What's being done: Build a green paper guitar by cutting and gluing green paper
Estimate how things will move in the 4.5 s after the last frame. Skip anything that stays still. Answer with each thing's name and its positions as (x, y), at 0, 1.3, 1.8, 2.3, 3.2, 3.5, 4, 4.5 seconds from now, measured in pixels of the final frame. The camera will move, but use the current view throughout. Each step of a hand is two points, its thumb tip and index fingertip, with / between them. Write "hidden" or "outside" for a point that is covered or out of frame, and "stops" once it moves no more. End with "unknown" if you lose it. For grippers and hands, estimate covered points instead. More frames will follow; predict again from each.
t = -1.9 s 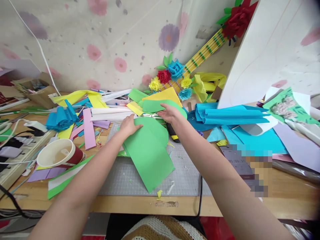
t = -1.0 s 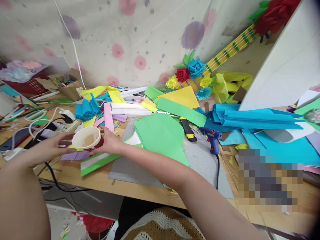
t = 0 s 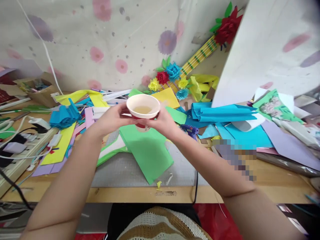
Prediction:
red and white paper cup: (143, 110) hidden (276, 159) stops
wide green paper sheet: (147, 152) (147, 152) (147, 151) (149, 141) (154, 119) (151, 125) (149, 130) (146, 121)
green paper guitar body: (125, 140) (125, 140) (125, 140) (125, 140) (148, 161) (157, 167) (156, 167) (115, 142)
left hand: (142, 122)/(140, 108) (157, 120)/(154, 113) (130, 129)/(124, 121) unknown

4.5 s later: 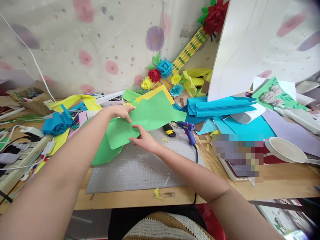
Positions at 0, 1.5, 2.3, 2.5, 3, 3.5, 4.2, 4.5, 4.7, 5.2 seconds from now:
wide green paper sheet: (140, 121) (140, 123) (145, 122) (145, 122) (148, 123) (150, 125) (115, 103) (94, 100) (88, 102) (87, 102)
green paper guitar body: (107, 145) (109, 138) stops
blue hot glue gun: (188, 130) (205, 115) (188, 121) (188, 122) (190, 121) (189, 121) (187, 119) (145, 128) (139, 128) (137, 129)
left hand: (132, 119)/(137, 114) (144, 130)/(146, 123) (148, 130)/(150, 124) (149, 131)/(150, 124) (141, 126)/(138, 118) (142, 132)/(139, 122) (114, 115)/(117, 115) (101, 118)/(100, 113) (98, 120)/(96, 114) (100, 119)/(100, 116)
right hand: (129, 139)/(131, 128) (197, 117)/(197, 119) (181, 123)/(181, 127) (180, 124)/(181, 128) (182, 123)/(182, 127) (183, 123)/(183, 126) (177, 122)/(179, 128) (143, 133)/(149, 135) (137, 132)/(145, 134) (135, 134)/(142, 134)

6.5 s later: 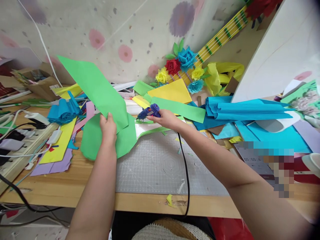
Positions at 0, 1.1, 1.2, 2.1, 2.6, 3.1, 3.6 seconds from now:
blue hot glue gun: (150, 113) (174, 114) (170, 115) (196, 113) (200, 113) (206, 119) (192, 122)
right hand: (146, 117)/(152, 119) (170, 118)/(174, 123) (168, 119)/(172, 124) (192, 117)/(198, 123) (196, 116)/(204, 123) (201, 124)/(208, 128) (188, 127)/(194, 131)

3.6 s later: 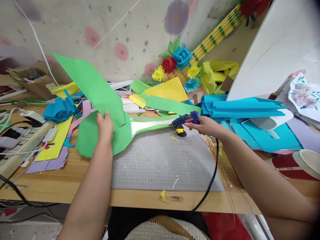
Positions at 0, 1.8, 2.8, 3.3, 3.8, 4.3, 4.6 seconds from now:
wide green paper sheet: (94, 88) hidden (109, 123) (102, 125) stops
blue hot glue gun: (186, 120) (186, 115) (187, 115) (185, 115) (187, 112) (187, 114) (183, 116)
small yellow paper scrap: (138, 101) (138, 101) (138, 101) (138, 101) (140, 98) (143, 114) (143, 114)
right hand: (182, 124)/(189, 129) (183, 118)/(184, 124) (185, 118)/(184, 124) (183, 117)/(182, 123) (183, 116)/(183, 116) (186, 120)/(188, 115) (182, 123)/(186, 117)

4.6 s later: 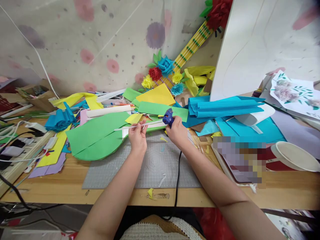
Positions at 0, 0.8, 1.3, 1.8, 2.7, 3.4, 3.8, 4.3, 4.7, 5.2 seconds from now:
blue hot glue gun: (169, 119) (172, 112) (172, 111) (171, 111) (134, 129) (144, 126) (151, 124) (135, 128) (182, 121) (185, 127)
long hot glue stick: (138, 126) (140, 122) (143, 123) (209, 111) (157, 106) (171, 102) (181, 101) (163, 106) (218, 132) (223, 134)
left hand: (140, 122)/(137, 125) (144, 119)/(140, 122) (152, 116)/(148, 119) (106, 118)/(104, 112) (113, 130)/(113, 124) (112, 130)/(110, 124) unknown
right hand: (168, 125)/(172, 119) (170, 120)/(175, 113) (169, 120)/(175, 114) (169, 117)/(172, 113) (134, 133)/(142, 134) (145, 129)/(154, 132) (151, 127)/(158, 128) (138, 131)/(143, 132) (177, 123)/(180, 124) (181, 129)/(187, 128)

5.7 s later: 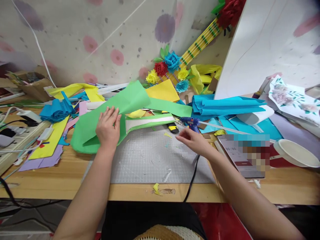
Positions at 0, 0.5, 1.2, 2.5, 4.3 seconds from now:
wide green paper sheet: (118, 111) (112, 109) (114, 111) (156, 107) (152, 115)
small yellow paper scrap: (137, 114) (137, 114) hidden hidden (143, 104)
left hand: (120, 116)/(119, 108) (110, 114)/(110, 107) (113, 115)/(113, 108) (117, 114)/(112, 110) (126, 120)/(118, 112)
right hand: (176, 136)/(180, 138) (148, 112)/(149, 111) (152, 102)/(151, 96) (170, 106)/(175, 106) (169, 115)/(174, 112)

